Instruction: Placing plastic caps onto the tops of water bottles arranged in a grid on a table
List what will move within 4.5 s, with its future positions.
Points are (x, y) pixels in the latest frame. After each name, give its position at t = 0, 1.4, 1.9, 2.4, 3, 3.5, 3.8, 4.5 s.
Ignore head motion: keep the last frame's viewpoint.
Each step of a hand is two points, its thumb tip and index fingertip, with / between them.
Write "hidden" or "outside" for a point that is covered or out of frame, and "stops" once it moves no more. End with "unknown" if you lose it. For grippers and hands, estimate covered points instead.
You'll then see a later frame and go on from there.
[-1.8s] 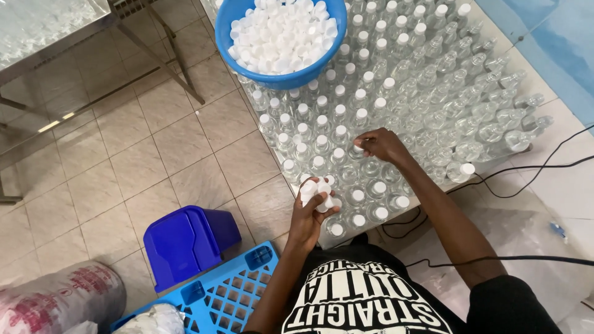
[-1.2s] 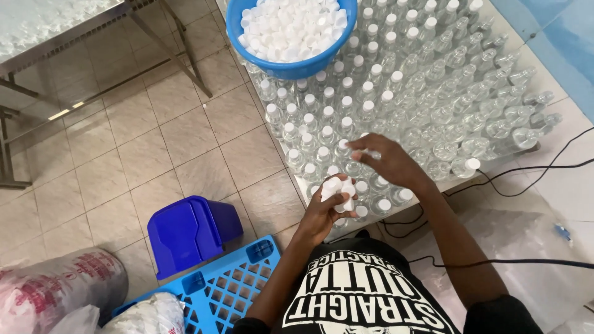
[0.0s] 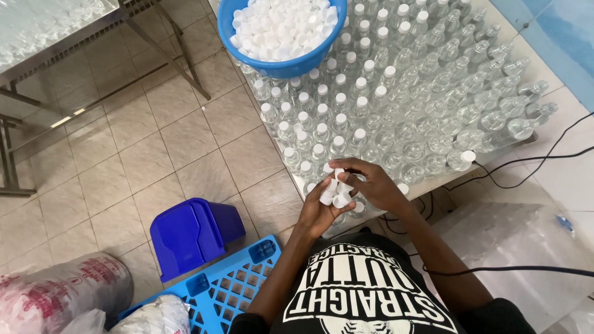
handful of white bottle caps: (336, 193) (312, 199) (318, 195) (321, 200) (309, 202) (309, 200) (317, 196) (326, 200)
white bottle cap: (340, 173) (372, 119) stops
white bottle cap: hidden hidden hidden (329, 187) (350, 159) (348, 159) (349, 152) (348, 158)
left hand: (330, 177)/(344, 172) (310, 193)/(310, 183) (317, 189)/(317, 178) (322, 191)/(318, 187) (311, 195)/(306, 191) (312, 195)/(309, 191) (318, 191)/(320, 176) (329, 194)/(333, 173)
right hand: (339, 175)/(330, 166) (368, 117)/(371, 117) (366, 120)/(368, 112) (326, 194)/(326, 177) (346, 160)/(349, 156) (345, 158)/(346, 159) (346, 158)/(345, 152) (365, 166)/(367, 150)

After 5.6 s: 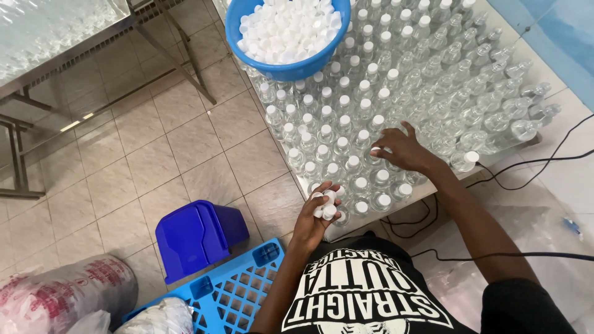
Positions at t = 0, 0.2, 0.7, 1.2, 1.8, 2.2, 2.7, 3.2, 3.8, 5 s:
handful of white bottle caps: (325, 205) (325, 204) (324, 202) (333, 206) (357, 214) (356, 216) (357, 230) (343, 218) (328, 213) (358, 203)
white bottle cap: hidden hidden hidden hidden (369, 181) (404, 143) (389, 137) (387, 136) (391, 139) (384, 136)
left hand: (327, 198)/(331, 183) (327, 198)/(332, 182) (326, 195)/(331, 181) (333, 192)/(346, 184) (355, 191)/(373, 196) (356, 201)/(369, 198) (355, 215)/(364, 209) (342, 203)/(354, 198) (328, 198)/(342, 197) (355, 189)/(367, 184)
right hand: (371, 152)/(374, 148) (371, 151)/(374, 150) (371, 151)/(372, 152) (360, 158)/(359, 148) (370, 189)/(363, 171) (398, 150)/(403, 134) (383, 142)/(385, 136) (381, 139)/(381, 138) (386, 136)/(386, 140) (379, 139)/(380, 141)

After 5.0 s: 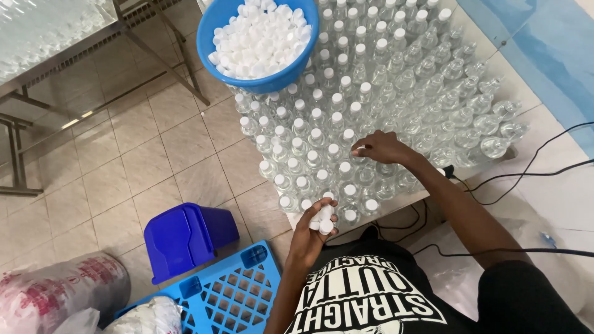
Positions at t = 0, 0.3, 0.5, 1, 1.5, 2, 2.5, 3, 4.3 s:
handful of white bottle caps: (322, 219) (328, 216) (329, 214) (328, 213) (341, 222) (344, 224) (338, 219) (337, 219) (339, 229)
white bottle cap: hidden hidden hidden hidden (351, 208) (370, 195) (389, 188) stops
left hand: (319, 206)/(332, 200) (326, 201)/(339, 196) (326, 200)/(339, 195) (329, 207)/(337, 191) (344, 204)/(353, 194) (344, 210)/(355, 200) (338, 204)/(348, 198) (338, 204)/(348, 200) (347, 214)/(355, 197)
right hand: (353, 152)/(355, 153) (352, 151)/(354, 152) (352, 152)/(354, 151) (355, 157)/(356, 146) (352, 216)/(346, 201) (370, 205)/(369, 189) (386, 192)/(388, 179) (388, 185)/(386, 182) (352, 219)/(350, 208)

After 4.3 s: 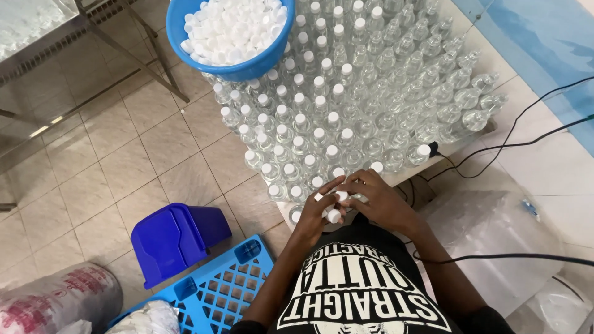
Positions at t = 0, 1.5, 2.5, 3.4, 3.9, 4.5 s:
handful of white bottle caps: (330, 212) (315, 203) (340, 219) (330, 209) (330, 208) (331, 193)
white bottle cap: (342, 196) (354, 153) stops
left hand: (337, 196)/(344, 178) (306, 179)/(314, 193) (355, 180)/(362, 209) (332, 181)/(346, 193) (334, 181)/(347, 192) (331, 169)/(338, 175)
right hand: (342, 200)/(339, 190) (349, 152)/(351, 154) (348, 205)/(346, 193) (397, 149)/(395, 150) (396, 156)/(392, 149) (385, 170)/(390, 153)

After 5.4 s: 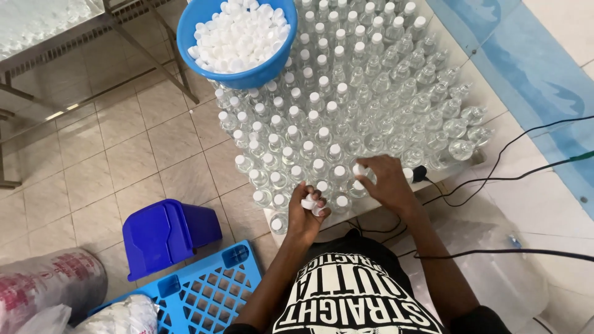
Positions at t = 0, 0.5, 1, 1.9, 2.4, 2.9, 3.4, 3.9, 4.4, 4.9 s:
handful of white bottle caps: (312, 204) (316, 215) (312, 210) (283, 212) (277, 209) (298, 196) (316, 186) (326, 188) (315, 189) (307, 190)
white bottle cap: hidden hidden hidden hidden hidden hidden hidden (329, 171) (345, 126) (342, 122)
left hand: (305, 183)/(312, 191) (303, 196)/(313, 204) (298, 190)/(308, 198) (270, 177)/(289, 194) (276, 198)/(277, 192) (293, 181)/(296, 180) (308, 168)/(316, 174) (321, 165)/(329, 169) (316, 182)/(311, 171) (309, 188)/(301, 173)
right hand: (354, 178)/(355, 163) (355, 164)/(358, 160) (354, 159)/(355, 160) (280, 219)/(282, 205) (354, 148)/(357, 137) (351, 137)/(350, 139) (350, 139)/(347, 141) (331, 174)/(326, 158) (343, 133)/(342, 119) (339, 119)/(340, 120)

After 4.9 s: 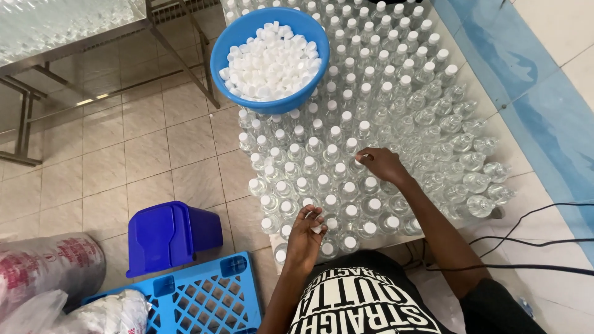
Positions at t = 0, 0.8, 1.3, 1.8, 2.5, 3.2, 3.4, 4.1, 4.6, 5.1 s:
handful of white bottle caps: (316, 226) (319, 211) hidden hidden hidden hidden hidden hidden hidden hidden
white bottle cap: hidden hidden (334, 201) (372, 144) (371, 142) (373, 145) (371, 143) (374, 144) (374, 144) hidden
handful of white bottle caps: hidden hidden hidden hidden hidden hidden hidden (247, 51) (317, 163) (321, 218)
left hand: (319, 225)/(313, 209) (322, 206)/(317, 203) (336, 204)/(325, 194) (320, 199)/(321, 191) (265, 91)/(256, 83) (286, 73)/(273, 55) (285, 73)/(274, 60) (256, 47)/(253, 49) (317, 141)/(323, 147) (324, 195)/(329, 196)
right hand: (358, 156)/(358, 156) (355, 165)/(356, 155) (336, 214)/(333, 199) (370, 149)/(371, 139) (367, 140)/(367, 141) (369, 144)/(368, 143) (370, 143)/(370, 142) (390, 144)/(394, 136) (366, 161)/(364, 148) (328, 193)/(328, 182)

